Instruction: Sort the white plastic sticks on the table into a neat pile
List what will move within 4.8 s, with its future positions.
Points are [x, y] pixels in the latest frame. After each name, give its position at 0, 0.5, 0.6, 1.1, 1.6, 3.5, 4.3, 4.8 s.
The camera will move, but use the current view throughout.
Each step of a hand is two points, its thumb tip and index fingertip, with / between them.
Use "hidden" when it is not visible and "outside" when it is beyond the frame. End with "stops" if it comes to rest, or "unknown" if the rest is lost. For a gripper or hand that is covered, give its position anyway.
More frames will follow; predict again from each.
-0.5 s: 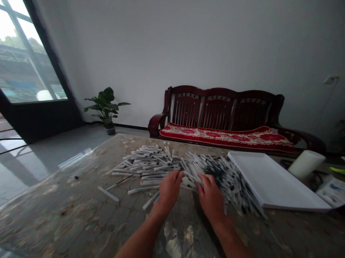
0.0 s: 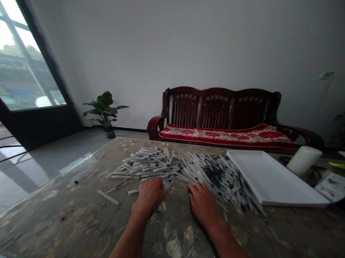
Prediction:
white plastic pen barrel: hidden [181, 179] [183, 181] [189, 184] [189, 181] [194, 182] stops
left hand: [160, 190]/[161, 190] [175, 177]/[174, 180] [176, 171]/[174, 176] [187, 175]/[187, 178] stops
right hand: [192, 194]/[187, 188] [193, 191]/[187, 188] [194, 188]/[188, 187] [195, 183]/[193, 188] [193, 185]/[192, 192] [204, 178]/[203, 191] [205, 177]/[201, 184] [201, 179]/[201, 182]

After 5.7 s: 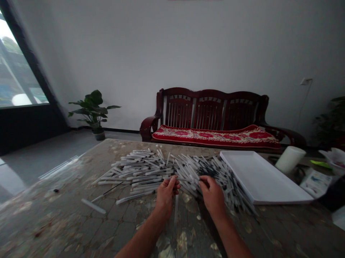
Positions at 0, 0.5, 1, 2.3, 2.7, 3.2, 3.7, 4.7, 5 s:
white plastic pen barrel: [182, 182] [172, 177] hidden hidden hidden hidden hidden hidden hidden
left hand: [177, 176]/[177, 178] [173, 174]/[172, 176] [179, 177]/[176, 172] [159, 190]/[160, 191] [187, 193]/[187, 195] [184, 190]/[184, 191] [186, 188]/[186, 188] stops
right hand: [201, 181]/[200, 179] [209, 177]/[207, 180] [190, 191]/[188, 187] [186, 194]/[181, 191] [191, 186]/[189, 194] [194, 184]/[195, 196] [197, 184]/[195, 190] [196, 183]/[194, 188] [196, 185]/[192, 185]

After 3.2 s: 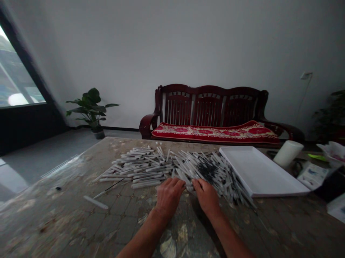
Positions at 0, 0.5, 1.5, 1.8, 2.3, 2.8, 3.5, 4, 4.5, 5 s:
white plastic pen barrel: [188, 183] [190, 182] [189, 182] [189, 182] [180, 174] [187, 179] [171, 170] [167, 169] [183, 180] [173, 171]
thin black pen refill: hidden hidden hidden hidden hidden hidden [192, 172] [195, 171] [184, 172] [184, 172]
left hand: [184, 185]/[184, 186] [185, 183]/[186, 183] [186, 183]/[186, 183] [185, 183]/[186, 183] [177, 173]/[179, 174] [185, 181]/[188, 178] [172, 173]/[173, 171] [172, 167]/[172, 171] [181, 172]/[182, 177] [174, 172]/[176, 170]
right hand: [194, 179]/[194, 190] [196, 179]/[194, 185] [195, 178]/[193, 183] [195, 180]/[192, 180] [200, 178]/[195, 173] [194, 179]/[192, 177] [207, 172]/[206, 176] [203, 175]/[198, 174] [186, 182]/[186, 194] [197, 181]/[197, 170]

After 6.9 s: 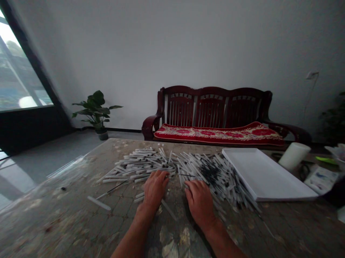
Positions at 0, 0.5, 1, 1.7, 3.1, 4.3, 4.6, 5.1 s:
white plastic pen barrel: hidden [189, 182] [189, 180] [188, 179] [187, 177] [183, 180] [182, 180] [173, 173]
left hand: [167, 179]/[170, 176] [184, 184]/[185, 183] [184, 183]/[186, 181] [183, 183]/[187, 180] [183, 180]/[186, 178] [181, 173]/[181, 177] [183, 174]/[181, 176] [177, 171]/[178, 174]
right hand: [188, 187]/[184, 184] [196, 180]/[196, 191] [197, 180]/[195, 183] [197, 181]/[194, 180] [194, 180]/[192, 180] [193, 180]/[187, 189] [190, 183]/[187, 194] [192, 185]/[190, 181]

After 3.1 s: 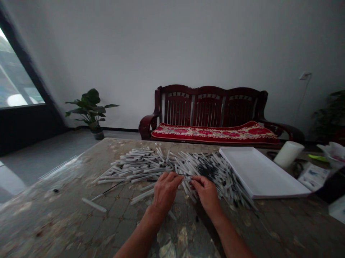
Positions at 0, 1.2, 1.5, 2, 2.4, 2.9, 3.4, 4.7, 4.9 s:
white plastic pen barrel: [184, 177] [181, 180] [179, 179] [170, 173] [147, 168] hidden hidden hidden hidden
left hand: [181, 180]/[184, 177] [179, 172]/[178, 177] [180, 174]/[179, 176] [175, 171]/[175, 173] [148, 166]/[152, 165] [149, 177]/[151, 174] [156, 176]/[156, 175] [173, 177]/[174, 173] [160, 173]/[162, 169]
right hand: [191, 180]/[190, 179] [191, 180]/[184, 188] [187, 182]/[184, 194] [189, 184]/[187, 180] [161, 224]/[156, 207] [181, 191]/[175, 185] [185, 187]/[179, 181] [206, 176]/[203, 174] [177, 197]/[173, 191]

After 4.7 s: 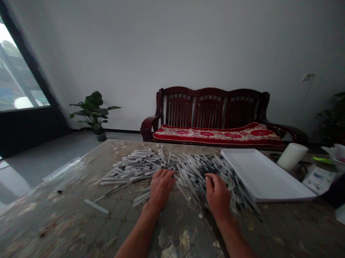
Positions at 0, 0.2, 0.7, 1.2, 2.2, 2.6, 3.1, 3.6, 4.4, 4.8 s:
white plastic pen barrel: hidden hidden hidden [185, 179] [187, 179] [188, 179] [179, 174] [183, 180] [180, 183] [181, 183]
left hand: [175, 179]/[176, 175] [161, 174]/[164, 171] [160, 178]/[159, 174] [177, 179]/[178, 179] [183, 181]/[183, 180] [184, 182]/[183, 181] [178, 176]/[181, 175] [184, 175]/[183, 178] [180, 173]/[180, 181] [181, 174]/[183, 179]
right hand: [208, 178]/[205, 177] [179, 199]/[175, 193] [186, 193]/[180, 190] [199, 178]/[196, 181] [198, 180]/[196, 179] [197, 180]/[195, 177] [202, 178]/[199, 175] [190, 182]/[187, 194] [184, 183]/[182, 195] [182, 185]/[181, 194]

